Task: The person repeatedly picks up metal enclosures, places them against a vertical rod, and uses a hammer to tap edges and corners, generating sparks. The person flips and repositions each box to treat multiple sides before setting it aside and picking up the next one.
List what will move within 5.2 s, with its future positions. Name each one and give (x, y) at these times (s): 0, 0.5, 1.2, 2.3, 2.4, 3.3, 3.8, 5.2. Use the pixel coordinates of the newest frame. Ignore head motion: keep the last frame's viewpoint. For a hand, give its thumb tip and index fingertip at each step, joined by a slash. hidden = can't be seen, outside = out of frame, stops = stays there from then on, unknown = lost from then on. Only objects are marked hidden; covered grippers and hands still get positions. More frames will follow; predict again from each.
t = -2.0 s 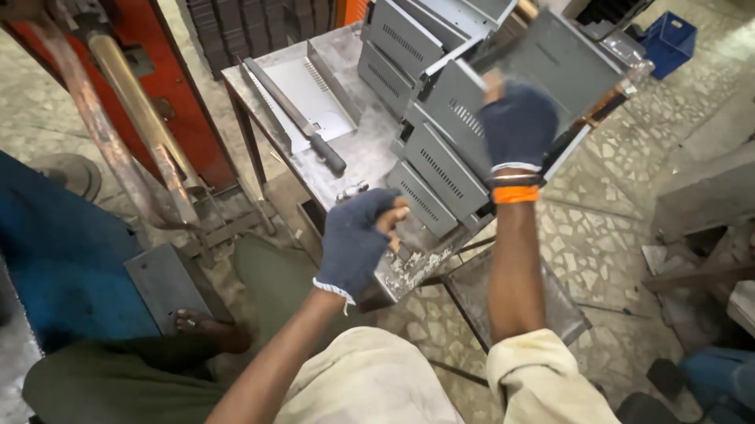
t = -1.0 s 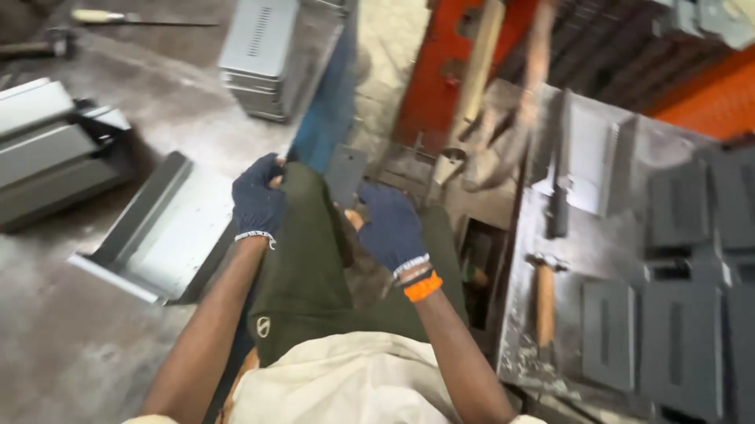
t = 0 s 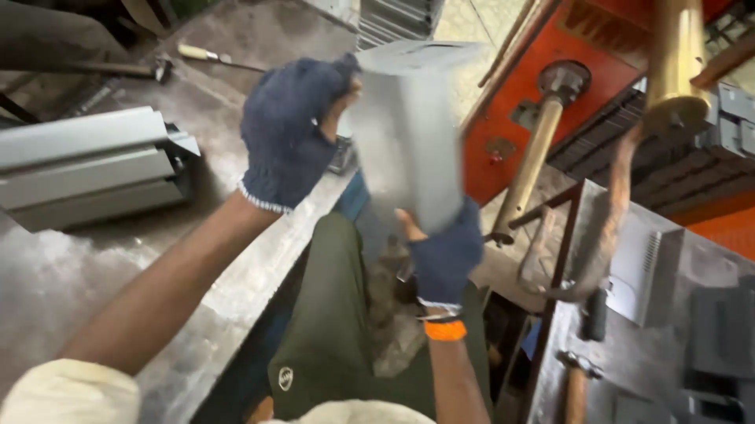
gray sheet-metal enclosure body with keyholes: (409, 141) (455, 180) (564, 127) (644, 299) (639, 307) (620, 293) (631, 256) (628, 264)
small gray vented end panel: (345, 88) (348, 88) (344, 170) (438, 252) (460, 266) (498, 275) (508, 253) (517, 299)
left hand: (350, 92)/(352, 82) (344, 103)/(315, 100) (343, 161)/(388, 178) (414, 248)/(455, 252) (442, 237)/(459, 261) (494, 264)/(487, 239) (526, 339)/(494, 231) (492, 234)/(488, 195)
right hand: (395, 214)/(449, 197) (429, 229)/(475, 222) (457, 209)/(529, 207) (625, 322)/(599, 311) (598, 324)/(586, 318) (567, 330)/(571, 313) (568, 305)/(571, 282) (598, 312)/(601, 300)

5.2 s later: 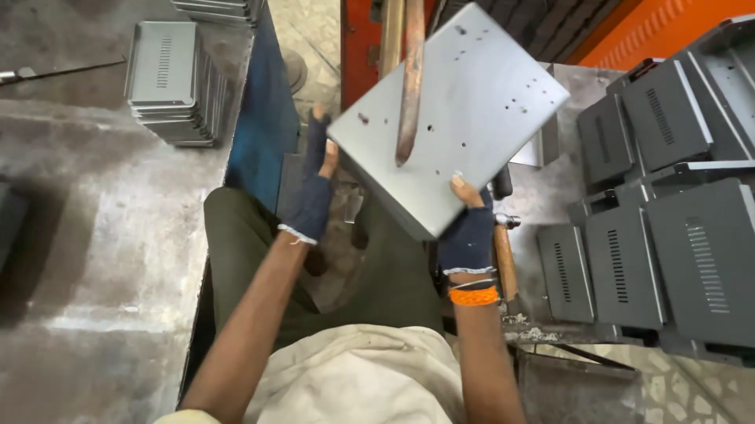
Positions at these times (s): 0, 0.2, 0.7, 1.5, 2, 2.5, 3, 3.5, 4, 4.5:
gray sheet-metal enclosure body with keyholes: (448, 120) (447, 129) (458, 115) (459, 100) (451, 95) (440, 97) (405, 97) (390, 98) (439, 124) (411, 201)
small gray vented end panel: (380, 196) (406, 215) (423, 210) (437, 199) (441, 196) (422, 195) (384, 194) (358, 189) (409, 203) (368, 199)
left hand: (339, 147)/(322, 112) (346, 164)/(354, 126) (363, 154)/(383, 139) (380, 164)/(387, 133) (394, 178)/(383, 136) (372, 179)/(356, 133) (346, 166)/(335, 129) (307, 159)/(297, 127) (369, 175)/(331, 134) (393, 157)/(374, 127)
right hand: (454, 175)/(459, 164) (483, 173)/(482, 163) (493, 164)/(492, 156) (506, 144)/(501, 133) (512, 137)/(504, 130) (487, 140)/(480, 135) (454, 147)/(456, 135) (439, 142)/(433, 132) (477, 167)/(472, 161) (418, 157)/(423, 170)

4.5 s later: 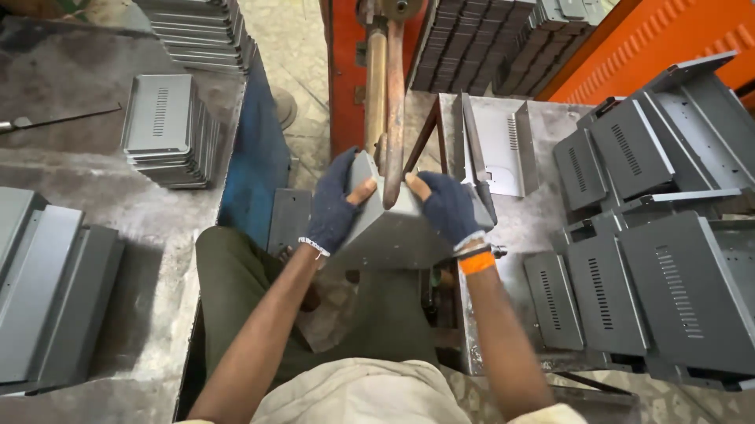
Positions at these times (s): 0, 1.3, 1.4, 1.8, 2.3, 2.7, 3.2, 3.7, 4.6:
gray sheet-metal enclosure body with keyholes: (401, 218) (457, 179) (457, 177) (458, 175) (461, 170) (458, 171) (459, 177) (407, 236) (378, 248)
small gray vented end panel: (360, 218) (364, 187) (364, 189) (365, 191) (370, 186) (368, 187) (370, 196) (340, 244) (414, 253)
ball-peen hammer with wooden handle: (499, 254) (499, 254) (499, 254) (499, 254) (499, 254) (499, 254) (499, 254) (496, 261) (492, 269)
left hand: (381, 176)/(362, 150) (373, 197)/(364, 150) (373, 197)/(364, 151) (375, 200)/(364, 153) (379, 195)/(369, 144) (380, 181)/(371, 141) (344, 159)/(377, 149) (285, 212)/(308, 198) (347, 220)/(338, 247)
right hand: (406, 176)/(412, 189) (424, 152)/(434, 169) (423, 152)/(434, 169) (420, 153)/(433, 168) (431, 157)/(435, 159) (428, 149)/(435, 158) (426, 156)/(435, 166) (417, 199)/(426, 234) (490, 230)/(494, 225)

